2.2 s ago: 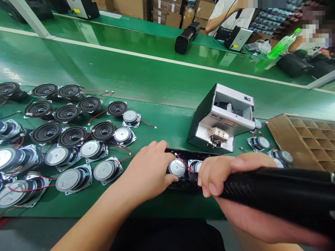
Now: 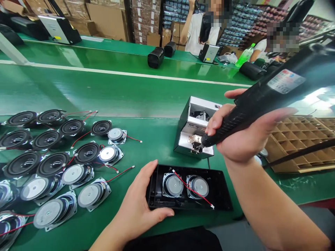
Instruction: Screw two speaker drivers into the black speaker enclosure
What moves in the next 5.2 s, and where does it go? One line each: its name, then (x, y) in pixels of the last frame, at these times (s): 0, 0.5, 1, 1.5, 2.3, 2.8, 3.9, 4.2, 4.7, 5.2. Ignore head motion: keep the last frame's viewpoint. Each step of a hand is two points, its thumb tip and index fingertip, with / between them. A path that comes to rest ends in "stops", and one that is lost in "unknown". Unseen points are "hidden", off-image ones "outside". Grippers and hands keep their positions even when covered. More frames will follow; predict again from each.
black electric screwdriver: (262, 101) (224, 140) (189, 141) (188, 145) (189, 138) (189, 140) (177, 151) (174, 154) hidden hidden
black speaker enclosure: (189, 188) (189, 191) (184, 191) (184, 191) (184, 190) (183, 190) (181, 191) (181, 191) (179, 191) (175, 190)
left hand: (172, 210)/(156, 163) (174, 215)/(157, 164) (175, 222)/(158, 165) unknown

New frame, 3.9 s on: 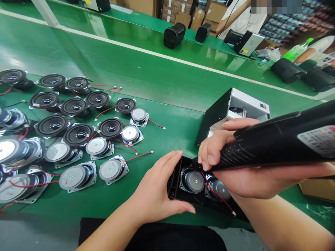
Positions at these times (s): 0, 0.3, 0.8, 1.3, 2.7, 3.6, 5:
black electric screwdriver: (277, 142) (274, 145) hidden hidden hidden outside hidden
black speaker enclosure: (208, 188) (208, 188) (206, 187) (202, 185) (212, 186) (213, 186) (206, 189)
left hand: (196, 219)/(183, 154) (196, 218)/(183, 153) (196, 219)/(183, 154) (197, 221)/(182, 153) (189, 201)/(180, 151) (189, 202)/(179, 151) (192, 217)/(183, 154)

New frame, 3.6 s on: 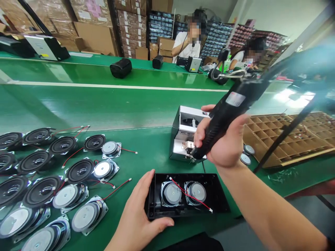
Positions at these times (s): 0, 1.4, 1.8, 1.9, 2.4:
black electric screwdriver: (226, 115) outside outside outside (252, 149)
black speaker enclosure: (187, 195) (183, 200) (185, 197) (182, 196) (176, 211)
left hand: (172, 220)/(153, 173) (179, 235)/(158, 174) (174, 223)/(156, 173) (173, 220)/(156, 172) (151, 234)/(144, 184)
right hand: (256, 112)/(206, 109) (171, 244)/(153, 247) outside/(162, 234) unknown

